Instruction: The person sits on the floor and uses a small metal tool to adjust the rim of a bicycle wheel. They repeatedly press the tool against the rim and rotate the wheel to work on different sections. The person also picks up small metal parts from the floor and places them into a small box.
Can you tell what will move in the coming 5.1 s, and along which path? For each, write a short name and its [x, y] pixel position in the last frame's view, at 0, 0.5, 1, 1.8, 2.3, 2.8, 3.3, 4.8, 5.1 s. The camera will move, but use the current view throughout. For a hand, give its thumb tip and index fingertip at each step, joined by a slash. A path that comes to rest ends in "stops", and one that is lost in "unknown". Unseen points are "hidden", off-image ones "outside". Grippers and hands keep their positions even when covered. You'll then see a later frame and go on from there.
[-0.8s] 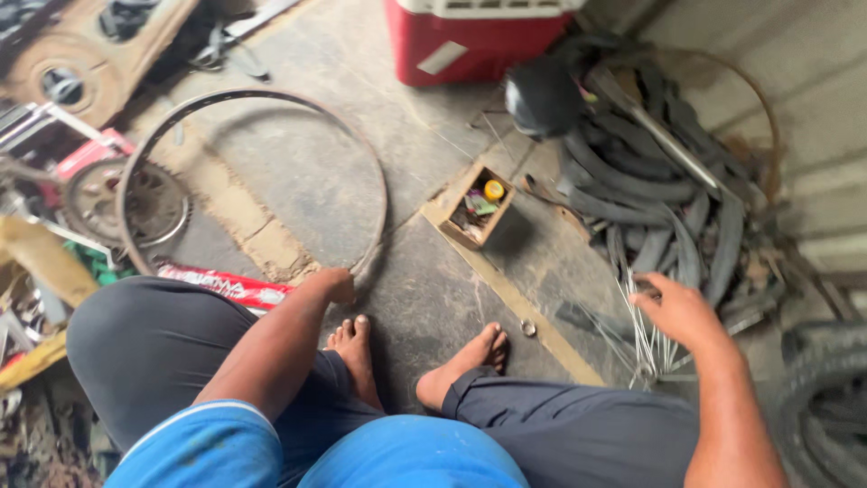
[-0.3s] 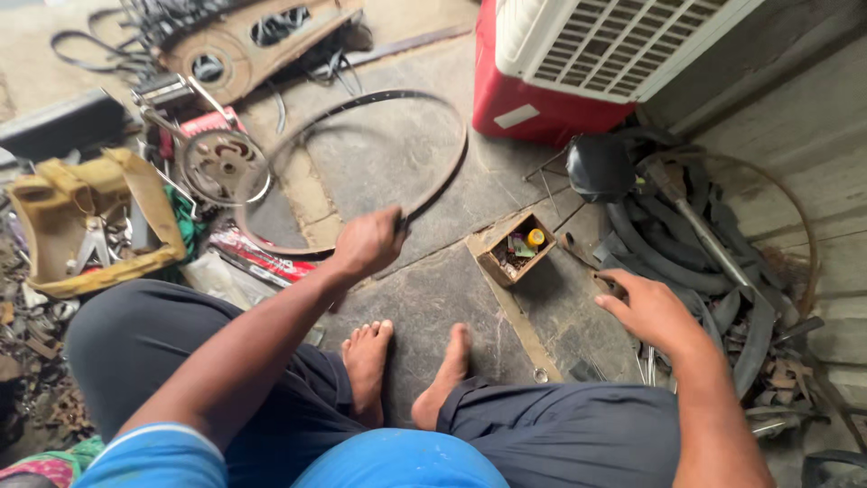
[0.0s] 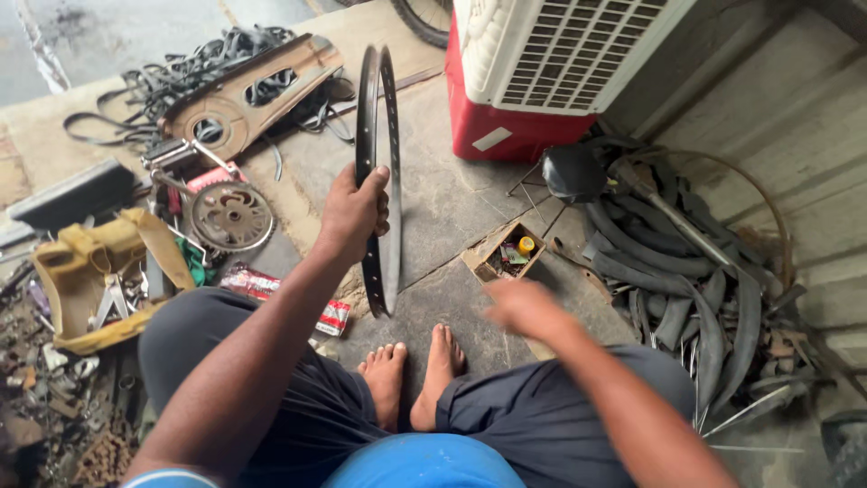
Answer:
bare metal bicycle wheel rim: [378, 183] [407, 181] [401, 238] [414, 222] [405, 215] [401, 219] [399, 203] [331, 173] [392, 197]
left hand: [389, 170]/[383, 179] [435, 158]/[424, 163] [432, 161]/[425, 164] [441, 171]/[439, 171] [426, 165]/[423, 167] [424, 176]/[422, 175] [418, 171]/[418, 169] [251, 128]/[247, 135] [162, 100]/[253, 123]
right hand: [486, 316]/[483, 292] [390, 306]/[392, 292] [584, 87]/[576, 84] [392, 352]/[393, 327] [493, 177]/[488, 164] [429, 313]/[434, 298] [389, 331]/[391, 326] [442, 306]/[451, 294] [539, 223]/[502, 226]

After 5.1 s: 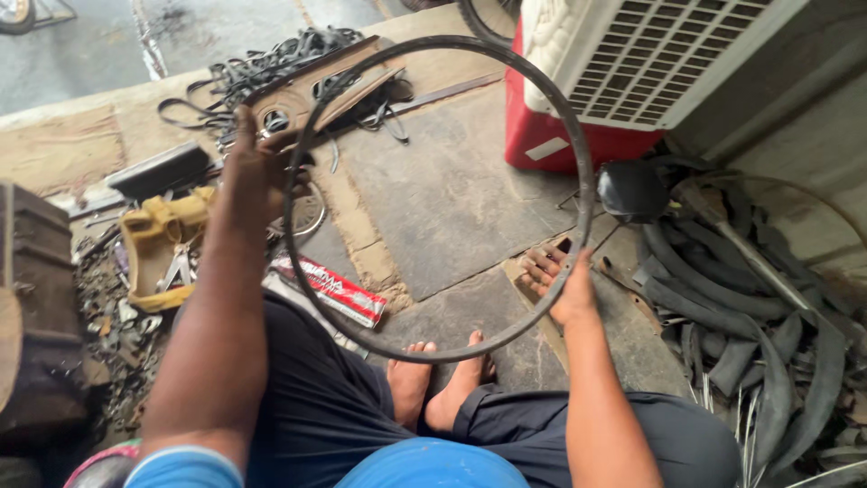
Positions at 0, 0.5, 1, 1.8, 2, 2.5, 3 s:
bare metal bicycle wheel rim: [439, 198] [457, 221] [458, 227] [495, 212] [503, 198] [473, 235] [459, 251]
left hand: [238, 89]/[316, 116] [304, 125]/[369, 154] [315, 145]/[361, 179] [296, 137]/[339, 166] [283, 113]/[296, 124] [468, 198]/[451, 163] [431, 261]/[415, 242]
right hand: [589, 239]/[548, 239] [599, 270]/[555, 262] [603, 263]/[562, 261] [626, 232]/[615, 243] [636, 216]/[654, 215] [486, 199]/[521, 176] [495, 250]/[516, 255]

